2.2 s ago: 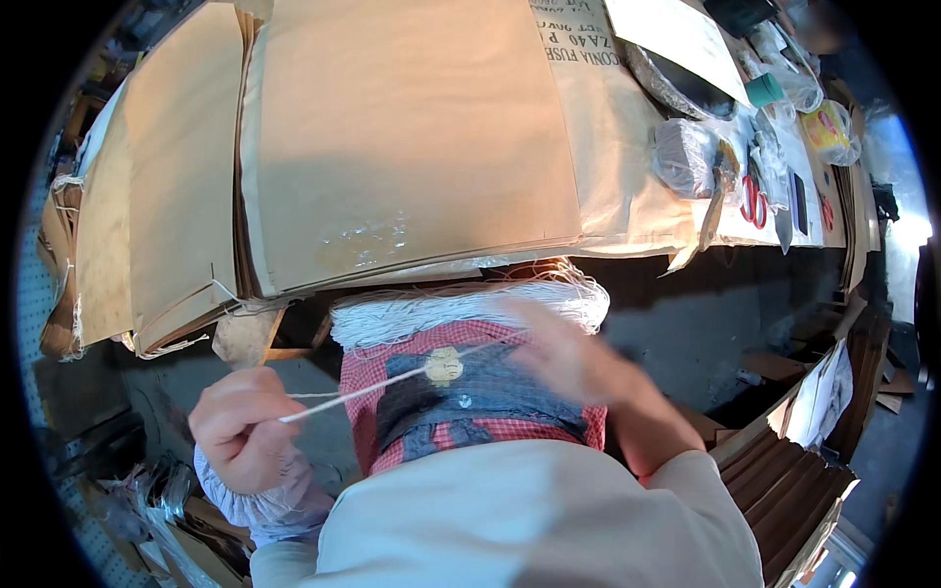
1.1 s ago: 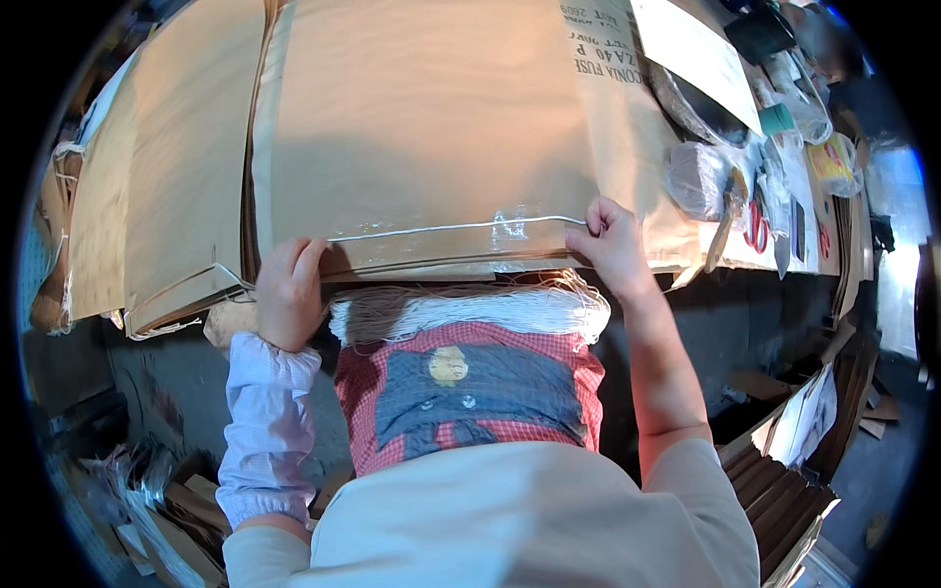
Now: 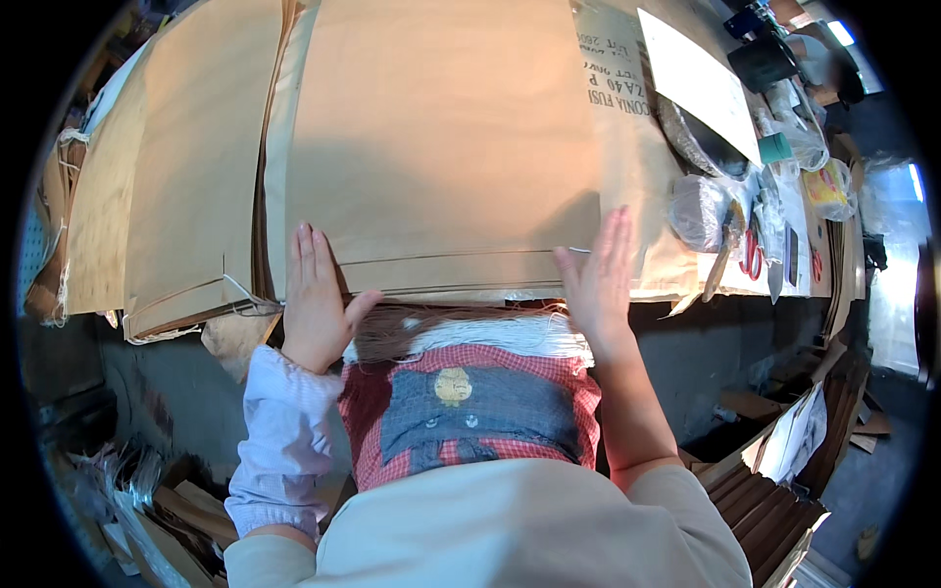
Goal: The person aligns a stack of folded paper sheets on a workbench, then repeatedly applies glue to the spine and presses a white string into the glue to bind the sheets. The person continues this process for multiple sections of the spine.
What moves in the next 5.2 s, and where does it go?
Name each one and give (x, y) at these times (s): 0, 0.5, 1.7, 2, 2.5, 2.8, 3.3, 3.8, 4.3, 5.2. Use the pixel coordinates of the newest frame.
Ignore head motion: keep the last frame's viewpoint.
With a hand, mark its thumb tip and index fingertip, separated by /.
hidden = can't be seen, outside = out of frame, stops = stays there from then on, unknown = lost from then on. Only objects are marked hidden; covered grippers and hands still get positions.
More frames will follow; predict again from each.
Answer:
brown paper bag: (448, 135) (432, 97) (166, 159) (186, 155) (195, 161) stops
white string: (576, 250) (335, 329) (256, 265) (261, 269) (235, 290) stops
wooden-handled glue brush: (725, 248) (725, 248) (725, 248) (725, 248) (725, 228) (730, 236) (417, 270) (555, 260) (450, 282) (710, 236)
left hand: (367, 284)/(311, 229) (325, 281)/(328, 276) (110, 318)/(118, 324) (129, 313)/(134, 321) (366, 375)/(371, 366) (422, 355)/(425, 343) (366, 366)/(360, 364) (357, 332)/(350, 323) (342, 331)/(339, 328) (346, 378)/(348, 379)
right hand: (557, 250)/(611, 211) (620, 255)/(617, 221) (260, 245)/(259, 220) (261, 248)/(268, 208) (725, 266)/(715, 225) (729, 261)/(731, 238) (409, 261)/(411, 259) (567, 229)/(575, 237) (432, 271)/(437, 263) (721, 244)/(713, 221)

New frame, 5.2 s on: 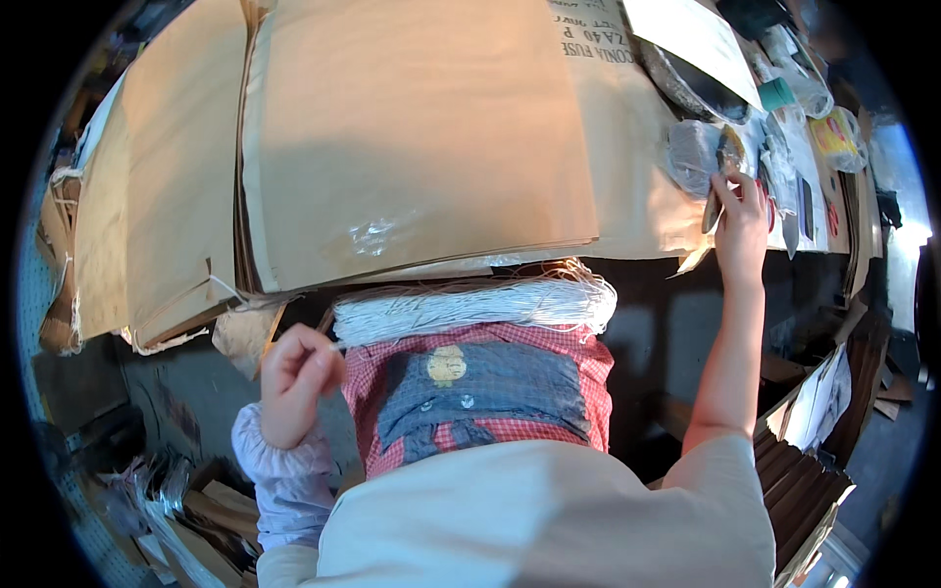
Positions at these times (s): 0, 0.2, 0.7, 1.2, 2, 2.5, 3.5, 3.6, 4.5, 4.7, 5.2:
brown paper bag: (422, 121) (422, 121) (422, 121) (417, 120) (418, 118) (417, 105) (421, 65) (414, 61) (403, 56) (337, 89) (165, 167)
white string: (340, 347) (379, 395) (444, 224) (452, 228) hidden hidden (574, 200) (573, 200) (614, 238) (514, 242) (245, 262)
left hand: (335, 360)/(337, 361) (322, 426)/(320, 414) (322, 256)/(316, 249) (325, 269)/(332, 248) (331, 236)/(319, 224) (334, 261)/(293, 227) (371, 263)/(303, 221) (372, 264)/(304, 222) (328, 268)/(320, 263) (253, 292)/(257, 302) (135, 306)/(132, 313)
right hand: (730, 196)/(720, 171) (492, 376)/(465, 355) (575, 216)/(578, 213) (578, 218)/(598, 210) (543, 191)/(559, 166) (572, 205)/(605, 172) (586, 199)/(592, 176) (587, 198)/(592, 177) (617, 211)/(609, 208) (531, 203)/(531, 203) (242, 261)/(252, 221)

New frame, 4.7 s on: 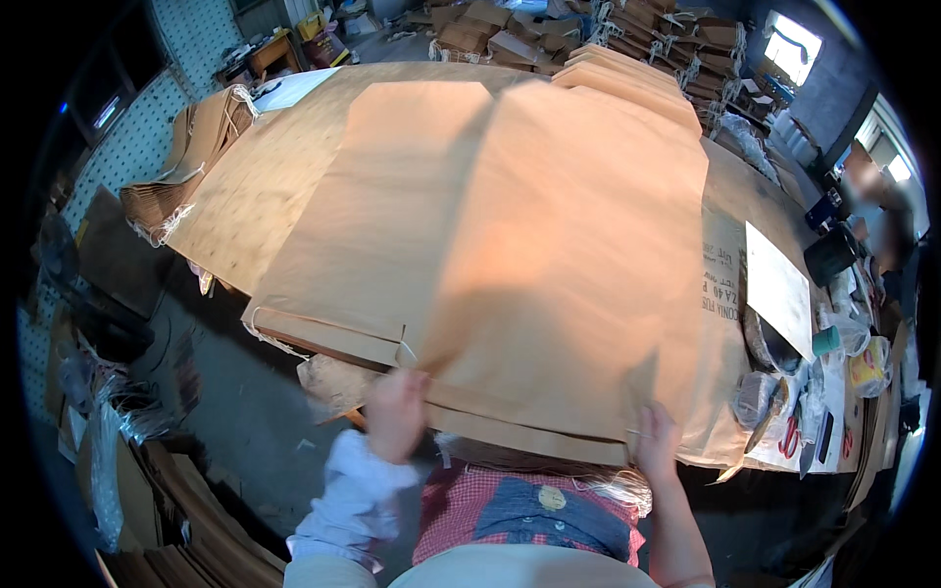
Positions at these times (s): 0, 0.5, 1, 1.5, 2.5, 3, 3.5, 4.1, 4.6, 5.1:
brown paper bag: (556, 265) (371, 207) (431, 238) stops
white string: (632, 431) (397, 339) (415, 354) stops
white string: hidden hidden hidden hidden hidden hidden hidden (539, 489) (584, 400) (597, 408)
wooden-handled glue brush: (765, 419) (765, 419) (774, 407) (805, 355) (584, 415) (587, 403) (705, 414) (766, 428) stops
left hand: (420, 374)/(412, 381) (251, 281)/(242, 282) (535, 427)/(543, 411) (525, 457)/(529, 443) (467, 433)/(470, 420) (481, 431)/(477, 425) (465, 428)/(462, 430) (480, 461)/(478, 459) (482, 375)/(480, 370) (484, 394)/(506, 384)
right hand: (641, 407)/(639, 407) (421, 344)/(435, 316) (764, 447)/(764, 414) (798, 343)/(795, 360) (573, 420)/(576, 403) (574, 404)/(577, 400) (709, 403)/(707, 401) (608, 516)/(600, 504) (666, 422)/(670, 419) (664, 425)/(673, 421)

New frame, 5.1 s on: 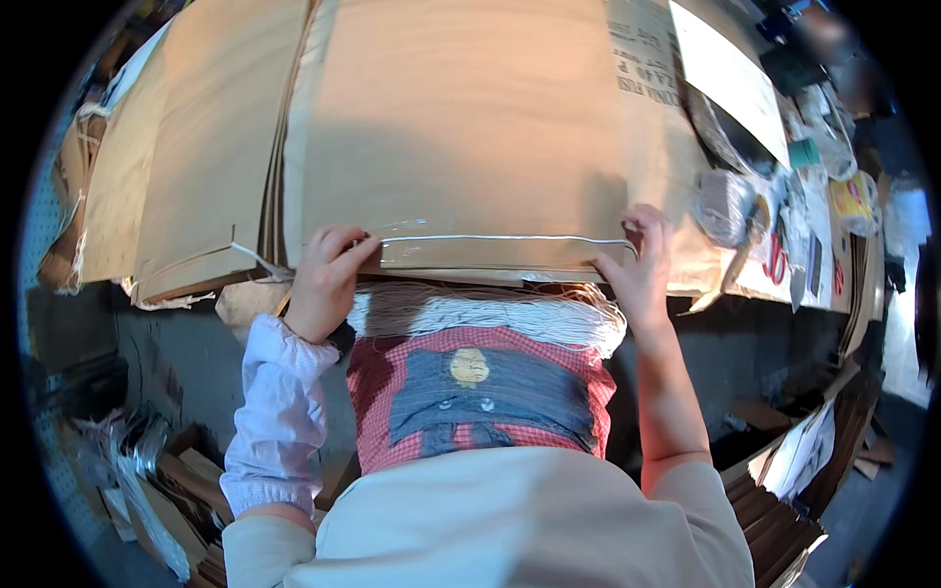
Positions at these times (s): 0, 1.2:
brown paper bag: (463, 125) (462, 99)
left hand: (351, 261)/(369, 240) (360, 246)/(318, 205)
right hand: (602, 245)/(613, 238) (604, 235)/(620, 203)

